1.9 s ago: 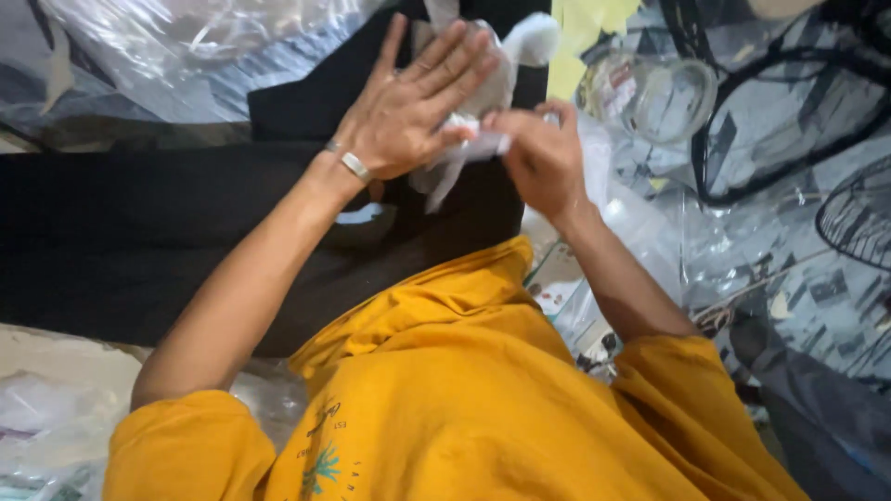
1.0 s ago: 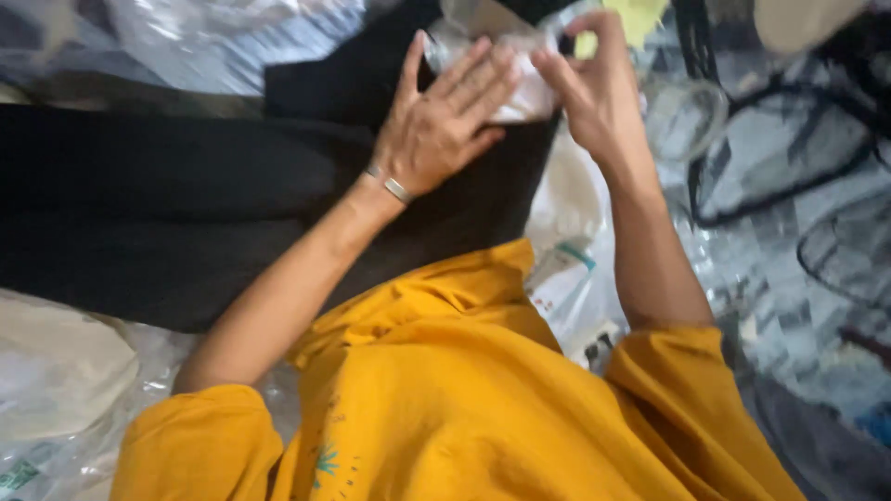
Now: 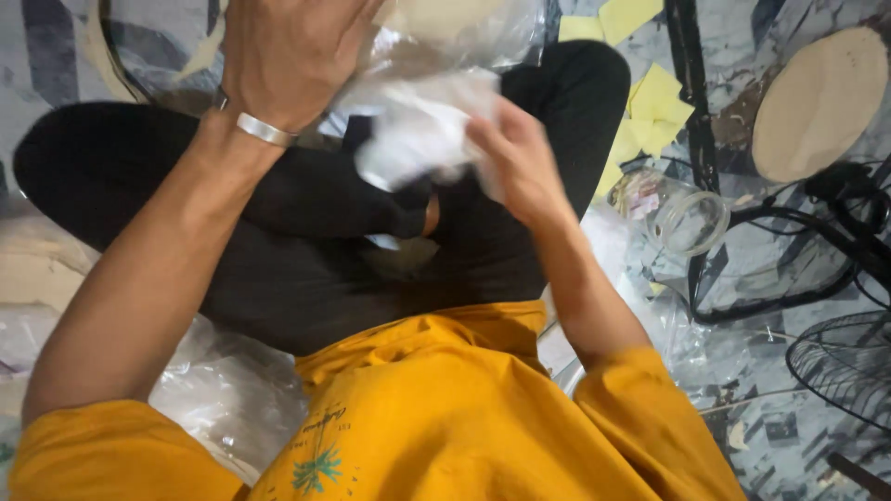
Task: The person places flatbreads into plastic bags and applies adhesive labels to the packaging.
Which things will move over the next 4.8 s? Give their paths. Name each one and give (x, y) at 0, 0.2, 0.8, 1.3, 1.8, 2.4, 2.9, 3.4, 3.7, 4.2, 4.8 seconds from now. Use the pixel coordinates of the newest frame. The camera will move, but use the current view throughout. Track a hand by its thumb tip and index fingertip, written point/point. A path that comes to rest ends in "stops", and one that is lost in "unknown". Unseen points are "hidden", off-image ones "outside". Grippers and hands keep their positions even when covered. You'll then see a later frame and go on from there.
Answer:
thin white plastic carry bag: (425, 128) (399, 38) outside outside (4, 186) outside hidden hidden hidden hidden hidden
labeled clear bag of flatbreads: (447, 16) outside outside outside outside outside stops
right hand: (471, 117)/(457, 102) (398, 18)/(396, 24) (590, 122)/(580, 95) outside (192, 51)/(201, 14) outside (682, 259)/(669, 247) (669, 309)/(650, 316) (594, 291)/(594, 284) (611, 278)/(616, 283) (467, 312)/(438, 297)

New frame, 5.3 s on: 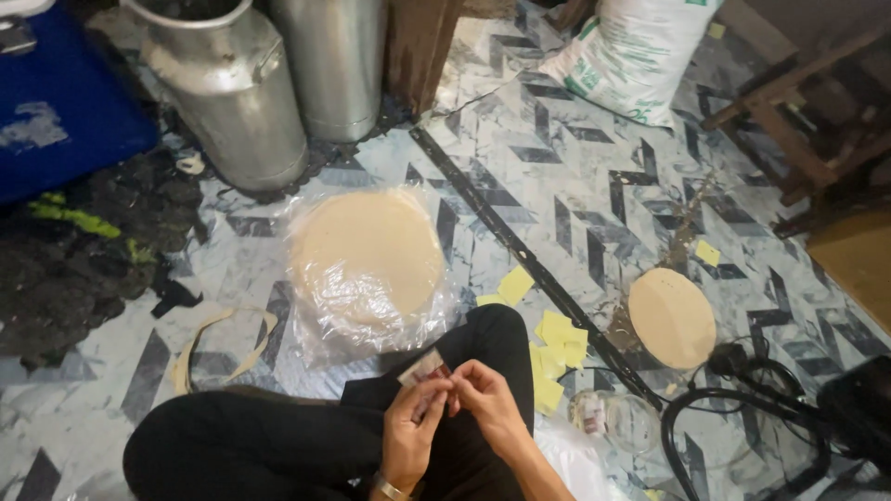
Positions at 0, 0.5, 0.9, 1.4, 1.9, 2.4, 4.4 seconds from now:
red and white adhesive label: (425, 376) (407, 367) (399, 373) (396, 373) (407, 366) (373, 372) (374, 256)
left hand: (444, 397)/(447, 386) (430, 385)/(430, 375) (420, 388)/(421, 379) (421, 384)/(415, 376) (419, 385)/(411, 382) (370, 385)/(366, 386) (364, 272)/(349, 255)
right hand: (454, 378)/(452, 385) (445, 380)/(440, 383) (435, 385)/(431, 384) (436, 384)/(434, 383) (440, 380)/(437, 380) (541, 318)/(545, 308) (389, 257)/(388, 238)

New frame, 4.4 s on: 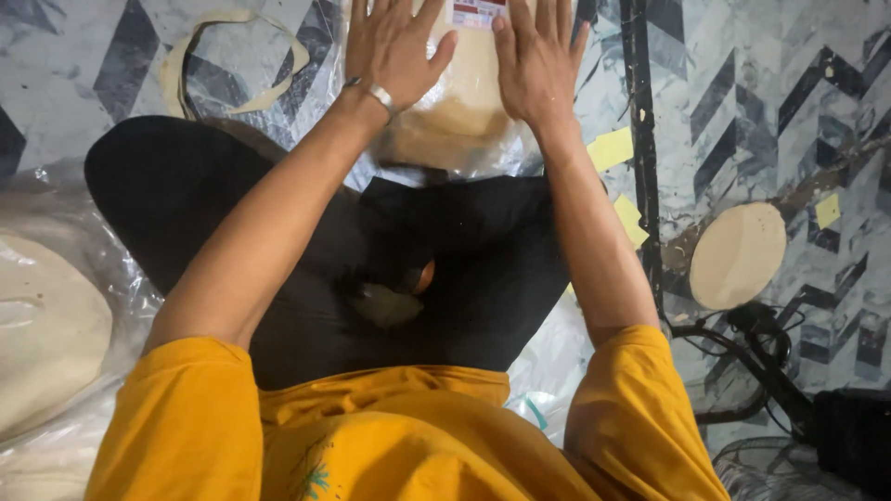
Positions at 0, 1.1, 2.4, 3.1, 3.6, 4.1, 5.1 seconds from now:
thin white plastic carry bag: hidden (566, 337) (685, 377) (636, 299) (581, 279) (571, 287) (587, 263)
left hand: (453, 35)/outside (399, 193)/(418, 179) (608, 379)/(649, 379) (598, 296)/(617, 289) (553, 299)/(560, 300) (535, 309)/(540, 311) (563, 318)/(604, 278)
right hand: (500, 26)/outside (555, 355)/(581, 350) (717, 403)/(725, 382) (665, 323)/(657, 295) (599, 350)/(630, 333) (579, 323)/(577, 308) (610, 317)/(623, 307)

